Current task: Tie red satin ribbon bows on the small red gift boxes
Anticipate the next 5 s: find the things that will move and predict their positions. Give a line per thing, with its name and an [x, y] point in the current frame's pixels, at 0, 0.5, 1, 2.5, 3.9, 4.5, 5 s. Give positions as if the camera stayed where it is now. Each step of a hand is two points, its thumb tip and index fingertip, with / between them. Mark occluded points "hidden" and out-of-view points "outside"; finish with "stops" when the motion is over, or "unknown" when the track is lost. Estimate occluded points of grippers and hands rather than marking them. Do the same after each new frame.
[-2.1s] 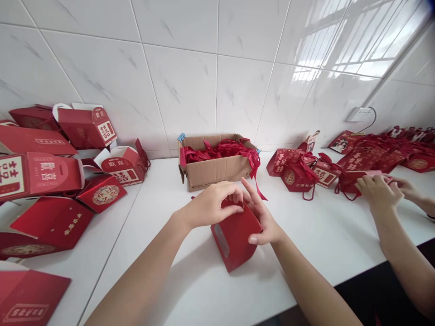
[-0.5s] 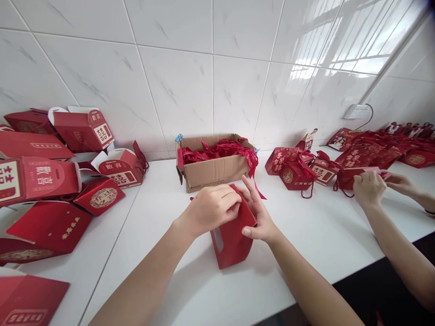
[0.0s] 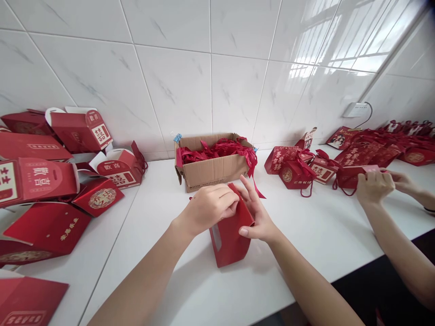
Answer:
red gift box with window: [230, 235] [231, 223] [233, 225] [222, 217] [227, 211] [227, 212] [225, 218]
white illustrated card tag: hidden hidden hidden [236, 191] [245, 177] [242, 184] [239, 200]
left hand: [233, 201]/[233, 209] [231, 197]/[231, 202] [230, 198]/[238, 194] [219, 217]/[224, 188] [225, 193]/[224, 187] [226, 202]/[224, 201] [220, 188]/[219, 177]
right hand: [239, 235]/[242, 177] [243, 199]/[237, 192] [241, 201]/[237, 197] [237, 207]/[240, 187] [252, 194]/[258, 185] [246, 194]/[251, 185] [257, 205]/[249, 185]

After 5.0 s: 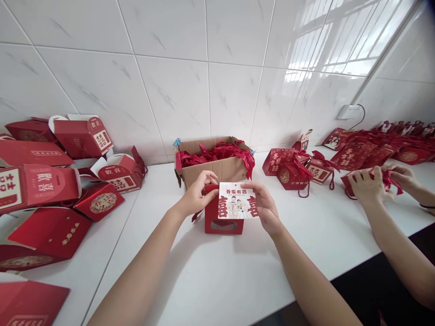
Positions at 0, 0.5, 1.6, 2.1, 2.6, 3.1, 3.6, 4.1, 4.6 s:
red gift box with window: [224, 219] [226, 218] [228, 217] [228, 217] [228, 217] [228, 217] [228, 217] [229, 214] [232, 214]
white illustrated card tag: [237, 201] [235, 200] [230, 205] [229, 206] [230, 205] [230, 205] [229, 205] [231, 202] [233, 202]
left hand: [219, 190]/[217, 180] [222, 191]/[228, 184] [227, 192]/[226, 190] stops
right hand: [254, 205]/[246, 186] [245, 194]/[249, 177] [237, 200]/[234, 190] [238, 200]/[233, 190] [238, 200]/[234, 190] [239, 200]/[236, 191] [237, 198]/[235, 192] [256, 186]/[248, 178] [256, 200]/[259, 201]

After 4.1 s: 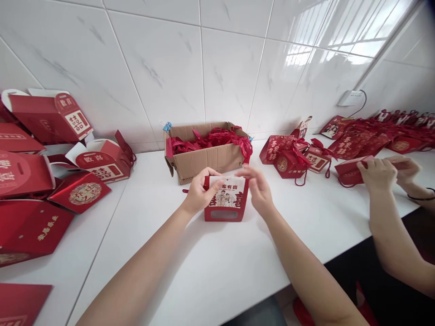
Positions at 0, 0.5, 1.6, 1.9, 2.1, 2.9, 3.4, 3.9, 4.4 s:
red gift box with window: [225, 205] [228, 205] [226, 205] [227, 205] [227, 205] [235, 209] [237, 206] stops
white illustrated card tag: [227, 192] [229, 192] [229, 193] [229, 193] [229, 193] [235, 195] stops
small gold fastener: hidden hidden [259, 172] [265, 177] [266, 177] hidden hidden hidden hidden
left hand: [224, 182]/[220, 180] [225, 182]/[219, 182] [225, 183]/[220, 183] [225, 182]/[219, 182] [225, 182]/[219, 183] [233, 188]/[231, 188] stops
right hand: [254, 175]/[245, 166] [252, 189]/[255, 191] [270, 168]/[270, 165] [271, 171]/[268, 173] [271, 172]/[268, 175] [241, 185]/[238, 185] [241, 186]/[240, 185] [240, 187]/[243, 188] [239, 188]/[243, 190]

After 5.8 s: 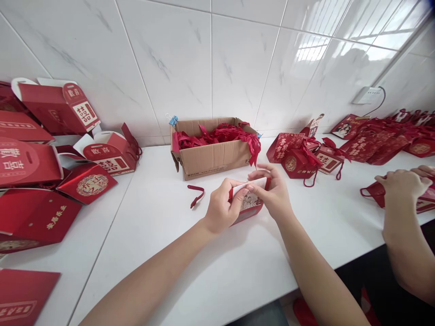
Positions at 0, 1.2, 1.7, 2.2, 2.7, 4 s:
red gift box with window: [248, 206] [256, 184] [252, 191] [251, 191] [236, 211] [237, 215]
white illustrated card tag: [249, 195] [255, 193] [257, 200] [256, 200] [238, 201] [240, 202]
left hand: [245, 191]/[244, 188] [238, 207]/[257, 206] [231, 203]/[251, 207] [228, 203]/[247, 207] [229, 184]/[234, 189] [236, 184]/[242, 188]
right hand: [248, 186]/[256, 173] [248, 206]/[263, 211] [244, 204]/[257, 198] [244, 203]/[253, 203] [238, 191]/[238, 189] [242, 189]/[245, 192]

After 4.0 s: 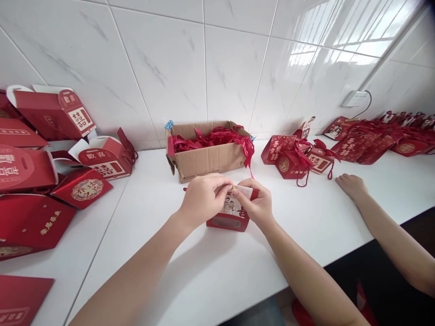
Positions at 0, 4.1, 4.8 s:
red gift box with window: [230, 216] [292, 162] [292, 162]
white illustrated card tag: [232, 203] [296, 153] [296, 153]
red gift box with rounded flaps: hidden [208, 243] [218, 217]
left hand: [228, 186]/[234, 190] [203, 272]/[175, 212] [215, 242]/[210, 208]
right hand: [234, 190]/[238, 193] [232, 185]/[230, 172] [222, 205]/[220, 192]

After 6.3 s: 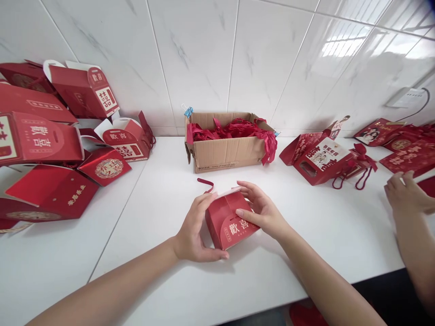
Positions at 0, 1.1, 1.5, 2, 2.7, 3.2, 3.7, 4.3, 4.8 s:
red satin ribbon: hidden hidden hidden hidden [269, 151] [370, 134] [295, 168] [263, 162] [267, 159]
left hand: [229, 260]/[216, 197] [231, 252]/[240, 232] [202, 192]/[199, 187] [203, 195]/[200, 196] [203, 193]/[199, 192] [203, 194]/[199, 191] [201, 187]/[196, 184] [245, 155]/[242, 161] [247, 170]/[240, 157]
right hand: [239, 211]/[238, 183] [243, 197]/[248, 198] [272, 177]/[257, 186] [262, 180]/[252, 189] [270, 132]/[272, 137] outside [312, 145]/[314, 159] [263, 148]/[266, 161] [274, 146]/[278, 160]

